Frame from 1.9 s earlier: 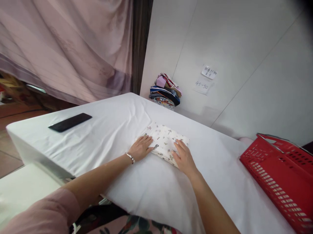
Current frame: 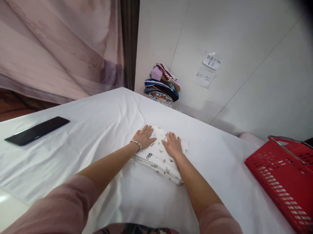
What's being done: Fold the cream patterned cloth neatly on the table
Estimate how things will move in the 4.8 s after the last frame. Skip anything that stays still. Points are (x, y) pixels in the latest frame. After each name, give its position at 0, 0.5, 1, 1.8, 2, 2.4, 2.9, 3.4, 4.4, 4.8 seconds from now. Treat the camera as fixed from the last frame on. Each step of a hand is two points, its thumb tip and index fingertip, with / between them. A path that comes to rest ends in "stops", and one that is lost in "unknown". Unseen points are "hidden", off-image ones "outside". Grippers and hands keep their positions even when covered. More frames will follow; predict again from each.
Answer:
cream patterned cloth: (159, 153) (159, 153) (159, 153) (159, 153) (159, 153) (159, 153) (162, 154) (164, 155) (166, 157) (164, 158)
left hand: (156, 138)/(154, 130) (156, 138)/(154, 129) (154, 138)/(152, 130) (147, 144)/(147, 135) (143, 143)/(142, 135) (135, 145)/(133, 137) (140, 153)/(137, 148) (151, 168)/(153, 157) (143, 168)/(145, 164) (142, 168)/(143, 165)
right hand: (163, 139)/(167, 133) (158, 157)/(161, 148) (157, 171)/(161, 155) (164, 173)/(168, 159) (163, 174)/(168, 159) (164, 174)/(168, 160) (177, 173)/(175, 161) (168, 176)/(169, 161) (160, 172)/(157, 163) (155, 170)/(151, 164)

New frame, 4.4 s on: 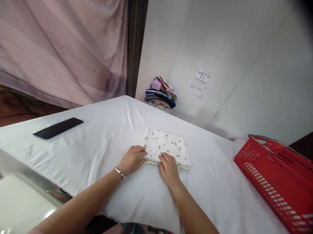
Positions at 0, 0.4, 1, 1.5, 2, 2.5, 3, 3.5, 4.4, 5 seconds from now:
left hand: (147, 158)/(148, 156) (146, 159)/(147, 157) (143, 159)/(145, 157) (141, 157)/(144, 157) (142, 159)/(143, 159) (142, 160)/(143, 159) (142, 159)/(142, 158) (143, 159)/(144, 155) (144, 162)/(145, 159) (142, 161)/(146, 156)
right hand: (161, 163)/(158, 156) (156, 160)/(154, 156) (155, 161)/(153, 158) (155, 160)/(152, 159) (153, 160)/(150, 160) (153, 161)/(148, 159) (177, 166)/(174, 161) (184, 167)/(181, 162) (180, 166)/(176, 161) (185, 158)/(187, 154)

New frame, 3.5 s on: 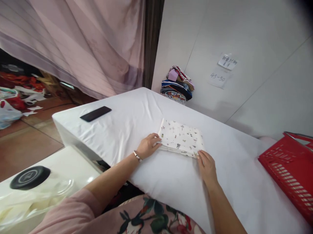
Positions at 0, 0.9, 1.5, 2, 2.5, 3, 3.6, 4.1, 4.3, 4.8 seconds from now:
cream patterned cloth: (180, 138) (182, 135) (183, 135) (198, 143) (199, 138) (200, 139) (201, 136) (203, 134) stops
left hand: (160, 144)/(162, 141) (161, 147)/(162, 144) (159, 146)/(163, 142) (182, 164)/(184, 160) (181, 148)/(185, 148) (176, 130)/(178, 127) (176, 127)/(178, 125) (186, 137)/(188, 131) stops
right hand: (199, 157)/(196, 152) (195, 155)/(192, 150) (200, 148)/(202, 145) (220, 146)/(223, 144) (203, 148)/(201, 144) (182, 160)/(180, 149) (180, 158)/(179, 148) (186, 151)/(184, 142) (197, 131)/(199, 125) (203, 131)/(201, 127)

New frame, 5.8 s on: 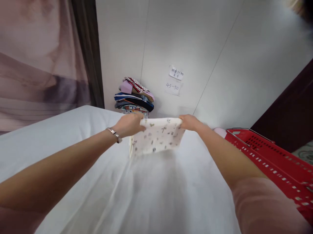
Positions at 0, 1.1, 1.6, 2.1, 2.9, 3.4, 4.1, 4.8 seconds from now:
cream patterned cloth: (156, 136) (144, 173) (144, 173) (144, 173) (144, 173) (136, 175) stops
left hand: (144, 129)/(141, 122) (136, 168)/(135, 159) (124, 159)/(123, 154) (125, 151)/(120, 152) (121, 151)/(117, 156) (120, 149)/(120, 156) (116, 150)/(120, 152) (117, 151)/(120, 151)
right hand: (182, 127)/(179, 124) (160, 163)/(159, 152) (158, 158)/(162, 150) (158, 159)/(162, 151) (159, 159)/(160, 151) (128, 150)/(124, 148) (124, 147)/(123, 148) (124, 148)/(123, 144)

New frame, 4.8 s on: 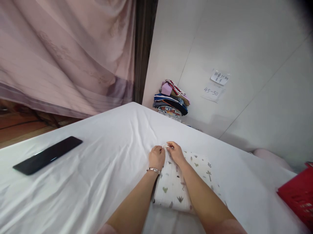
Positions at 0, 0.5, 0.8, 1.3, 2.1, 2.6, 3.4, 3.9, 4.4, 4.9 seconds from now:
left hand: (161, 149)/(164, 149) (162, 148)/(164, 150) (162, 148)/(164, 147) (161, 148)/(163, 146) (162, 149)/(163, 146) (161, 150)/(163, 142) (165, 153)/(162, 153) (166, 152)/(166, 148) (169, 149)/(168, 140) (170, 149)/(168, 141)
right hand: (168, 147)/(166, 144) (168, 146)/(167, 144) (167, 146)/(166, 144) (168, 149)/(166, 147) (172, 152)/(169, 147) (168, 148)/(165, 146) (180, 160)/(175, 156) (175, 156)/(172, 147) (172, 146)/(169, 139) (175, 149)/(172, 141)

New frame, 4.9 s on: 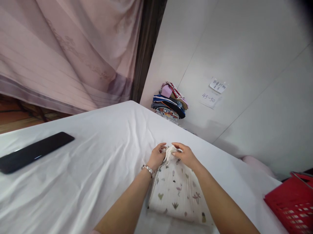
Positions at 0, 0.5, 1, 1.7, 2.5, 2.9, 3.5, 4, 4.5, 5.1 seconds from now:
cream patterned cloth: (179, 187) (179, 188) (179, 188) (181, 188) (183, 187) (185, 187) (209, 181) (215, 206) (199, 161) (194, 180)
left hand: (168, 153)/(167, 144) (170, 152)/(168, 146) (170, 151)/(167, 145) (174, 147)/(173, 149) (183, 154)/(179, 141) (187, 153)/(182, 135) (189, 168)/(197, 133) (195, 160)/(208, 137) (171, 164)/(184, 156) (166, 194)/(175, 186)
right hand: (174, 153)/(171, 144) (176, 162)/(171, 152) (174, 154)/(171, 150) (178, 155)/(174, 148) (180, 154)/(175, 140) (198, 174)/(188, 157) (244, 191)/(242, 186) (264, 209)/(260, 201) (228, 183)/(219, 179) (221, 218)/(213, 205)

